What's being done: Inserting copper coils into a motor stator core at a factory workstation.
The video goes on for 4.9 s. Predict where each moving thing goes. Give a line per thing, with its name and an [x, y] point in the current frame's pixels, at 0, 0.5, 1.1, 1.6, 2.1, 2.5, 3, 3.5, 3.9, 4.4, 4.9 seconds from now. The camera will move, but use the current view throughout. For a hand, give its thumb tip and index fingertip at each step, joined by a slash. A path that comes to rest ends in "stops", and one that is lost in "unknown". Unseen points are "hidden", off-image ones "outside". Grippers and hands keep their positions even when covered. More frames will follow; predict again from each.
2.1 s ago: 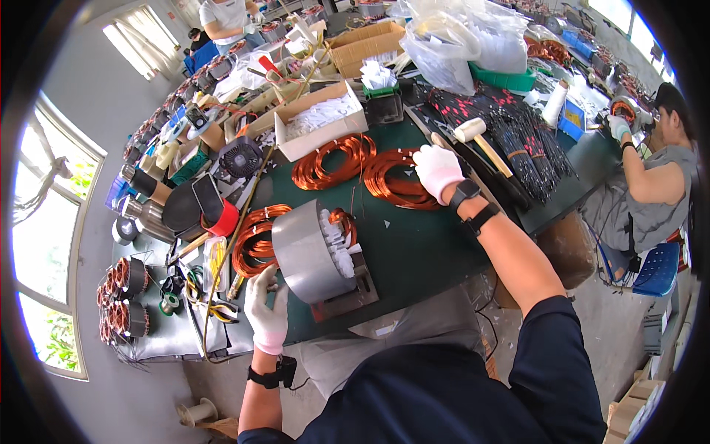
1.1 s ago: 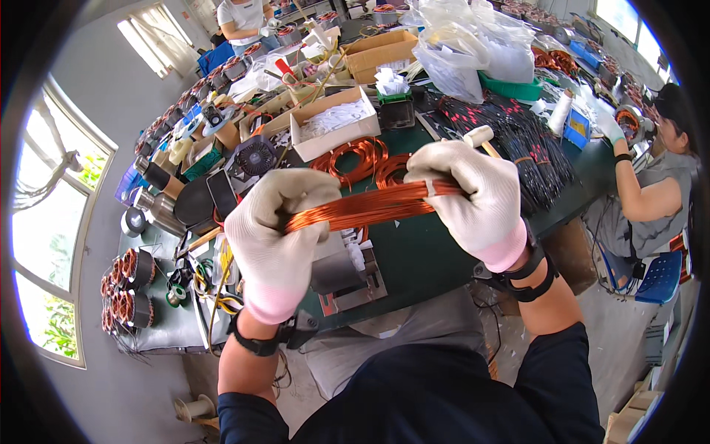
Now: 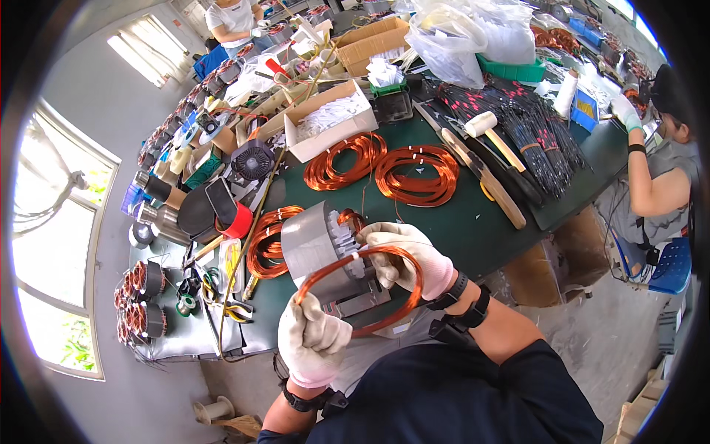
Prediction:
copper wire coil: [361, 291] [341, 267] [337, 271] [348, 265] [338, 282] [343, 275] [369, 267] [368, 264] [359, 249] [385, 223] [381, 239]
gray steel stator core: [319, 249] [319, 249] [319, 249] [319, 249] [319, 249] [319, 249] [319, 249] [319, 249] [319, 249] [316, 259] [311, 270]
left hand: [285, 306]/[316, 314] [277, 300]/[311, 292] [264, 299]/[300, 294] [321, 311]/[337, 301] [321, 282]/[319, 265] [310, 274]/[310, 261] [307, 287]/[310, 268] [317, 287]/[314, 271] [318, 288]/[317, 280] [299, 302]/[297, 276] [305, 302]/[307, 273]
right hand: [372, 234]/[362, 240] [386, 236]/[376, 238] [388, 250]/[379, 249] [379, 260]/[369, 236] [365, 277]/[336, 258] [363, 265]/[355, 248] [345, 312]/[342, 302] [354, 314]/[347, 302] [358, 295]/[347, 204] [379, 253]/[395, 190] [374, 264]/[377, 212]

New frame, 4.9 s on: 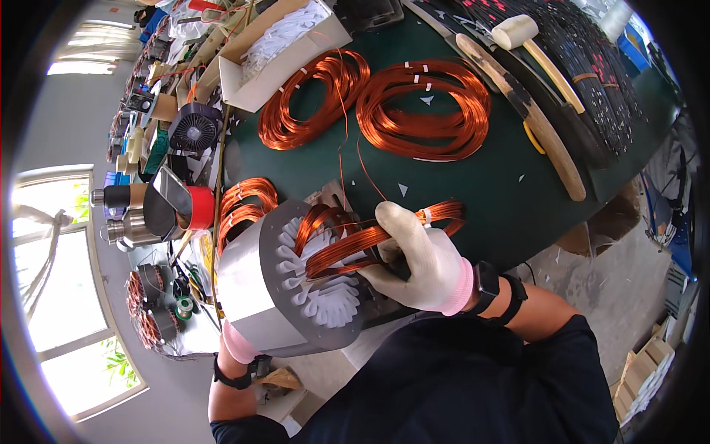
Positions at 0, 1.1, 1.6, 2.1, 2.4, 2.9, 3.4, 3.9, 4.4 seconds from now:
copper wire coil: [379, 236] [382, 221] [360, 217] [344, 208] [346, 208] [326, 203] [279, 216] [298, 198] [352, 201]
gray steel stator core: [291, 280] [295, 275] [293, 260] [294, 263] [297, 265] [291, 256] [276, 272] [284, 271] [301, 261]
left hand: [297, 304]/[291, 265] [305, 302]/[302, 265] [297, 268]/[282, 240] [296, 297]/[261, 272] [270, 262]/[259, 240] [244, 258]/[256, 242] [281, 258]/[298, 247] [256, 209]/[278, 198] [244, 232]/[268, 216]
right hand: [373, 268]/[368, 200] [370, 264]/[334, 215] [399, 211]/[389, 187] [387, 265]/[407, 254] [378, 271]/[358, 189] [369, 265]/[355, 226] [341, 243]/[324, 240] [321, 217]/[321, 197] [340, 216]/[325, 189]

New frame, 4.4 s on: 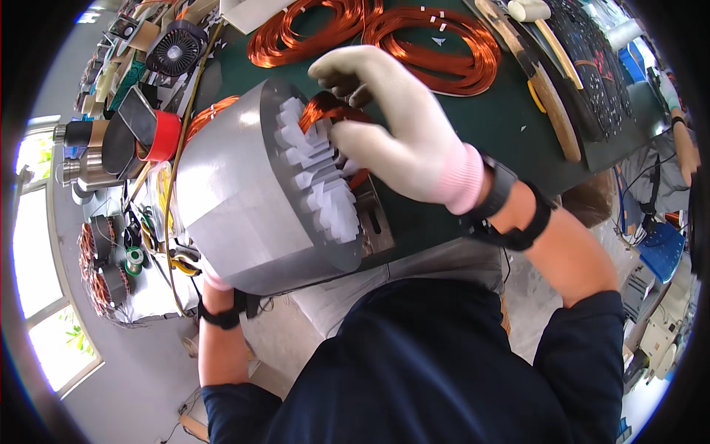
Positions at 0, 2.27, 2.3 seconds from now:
copper wire coil: [338, 124] [260, 182] [260, 182]
gray steel stator core: [270, 191] [327, 177] [321, 178]
left hand: [206, 153]/[237, 137] [284, 250]/[256, 221] [277, 253]/[250, 224]
right hand: [341, 114]/[329, 80] [410, 171]/[388, 133] [419, 154]/[396, 113]

